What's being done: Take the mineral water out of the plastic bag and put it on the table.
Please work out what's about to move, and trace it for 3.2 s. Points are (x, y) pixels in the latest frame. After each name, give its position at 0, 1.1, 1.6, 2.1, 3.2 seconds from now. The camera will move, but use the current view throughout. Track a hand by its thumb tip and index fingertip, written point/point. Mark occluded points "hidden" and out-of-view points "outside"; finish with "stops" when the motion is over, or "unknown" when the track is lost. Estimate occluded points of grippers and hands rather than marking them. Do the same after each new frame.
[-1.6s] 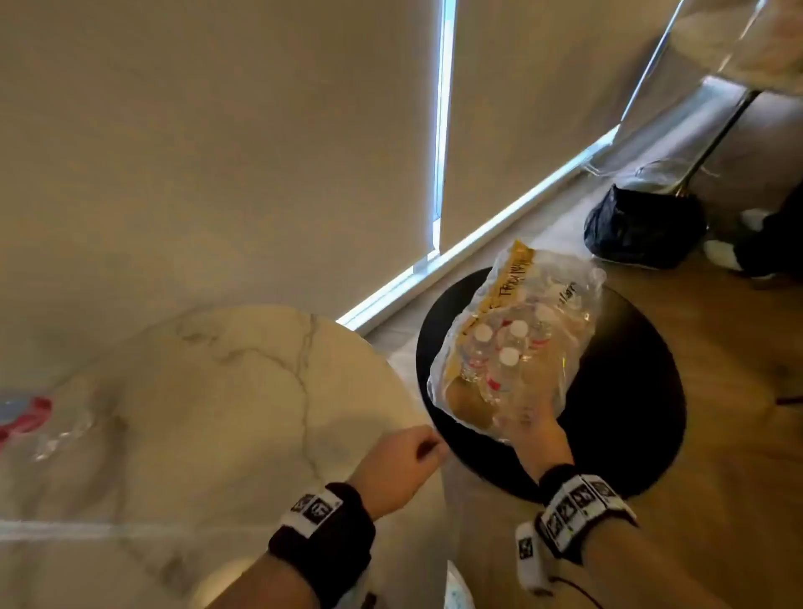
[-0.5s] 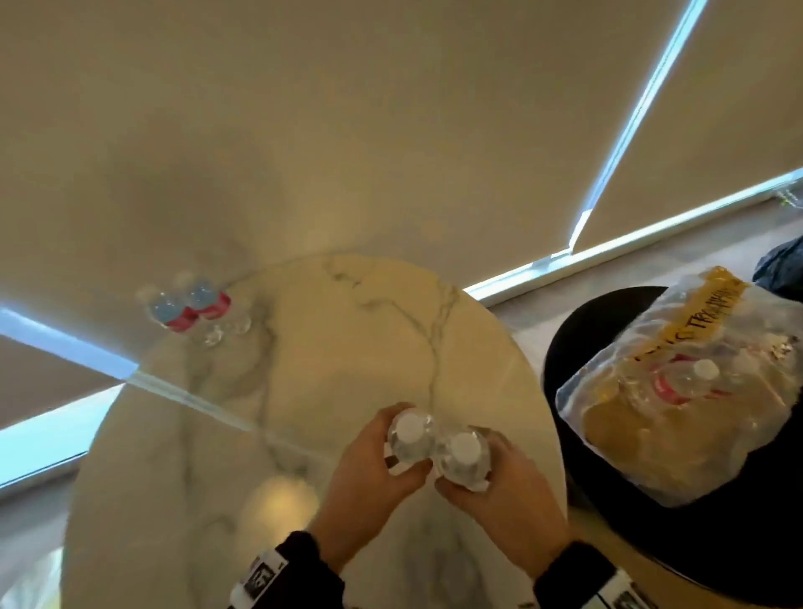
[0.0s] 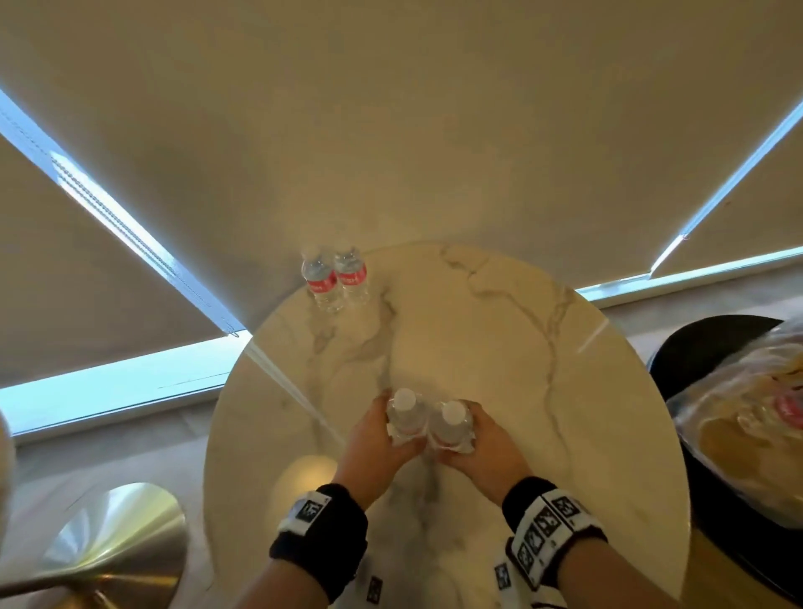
small water bottle with red label: hidden outside outside (515, 494) (391, 458)
small water bottle with red label: hidden outside outside (564, 480) (434, 463)
left hand: (429, 443)/(405, 400) outside outside (546, 523)/(519, 468) (744, 497)/(724, 492)
right hand: (432, 457)/(449, 409) (795, 415)/outside outside (556, 515)/(557, 472) outside

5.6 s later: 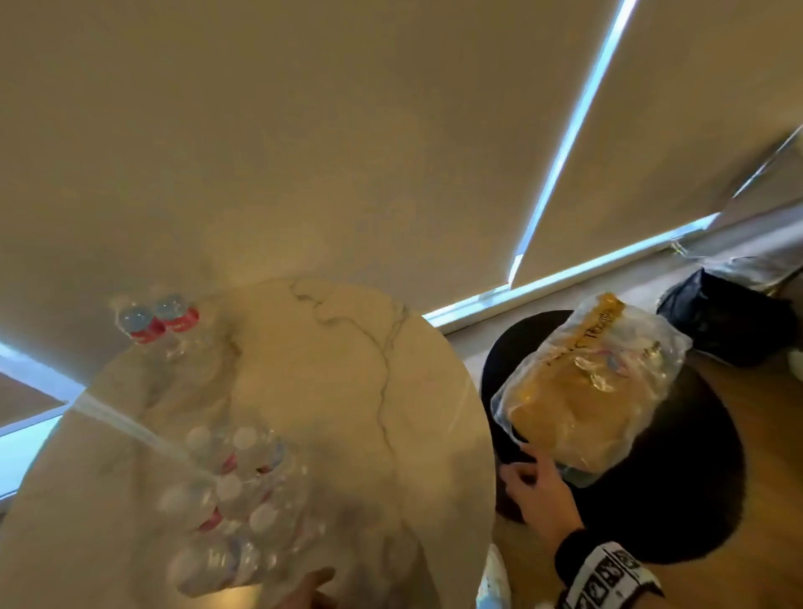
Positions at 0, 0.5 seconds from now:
right hand: (501, 473)/(517, 454) (617, 360)/(614, 364)

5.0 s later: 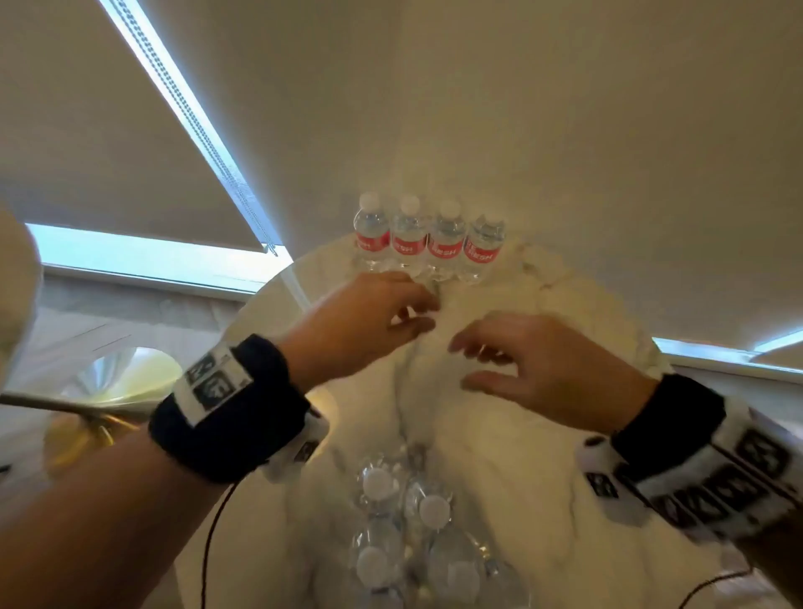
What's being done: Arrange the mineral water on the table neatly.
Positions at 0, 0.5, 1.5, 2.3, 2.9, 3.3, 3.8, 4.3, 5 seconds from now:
small water bottle with red label: (381, 486) (375, 425) (361, 263) stops
small water bottle with red label: (429, 506) (428, 438) (395, 271) (403, 270) stops
small water bottle with red label: (375, 556) (375, 556) (375, 556) (401, 505) (442, 277) (442, 282) (441, 276) stops
small water bottle with red label: (457, 566) (457, 566) (457, 566) (462, 500) (475, 284) (477, 280) stops
small water bottle with red label: (386, 586) (386, 586) (386, 586) (386, 586) (386, 586) (386, 586) (386, 586) (386, 586) (514, 372)
small water bottle with red label: (504, 588) (504, 588) (504, 588) (504, 588) (504, 588) (504, 588) (504, 588) (504, 588) (564, 343)
left hand: (431, 323)/(435, 308) (379, 421)/(384, 390) (367, 264)/(361, 216) (413, 510)/(420, 476) (463, 258)/(457, 245) (454, 270)/(449, 251) (451, 261)/(446, 234) outside/(415, 589) (544, 395)/(549, 365)
right hand: (462, 385)/(452, 351) (432, 439)/(422, 415) (402, 285)/(394, 239) (484, 514)/(466, 491) (498, 270)/(477, 262) (481, 259)/(487, 245) (482, 269)/(496, 230) outside (584, 342)/(584, 322)

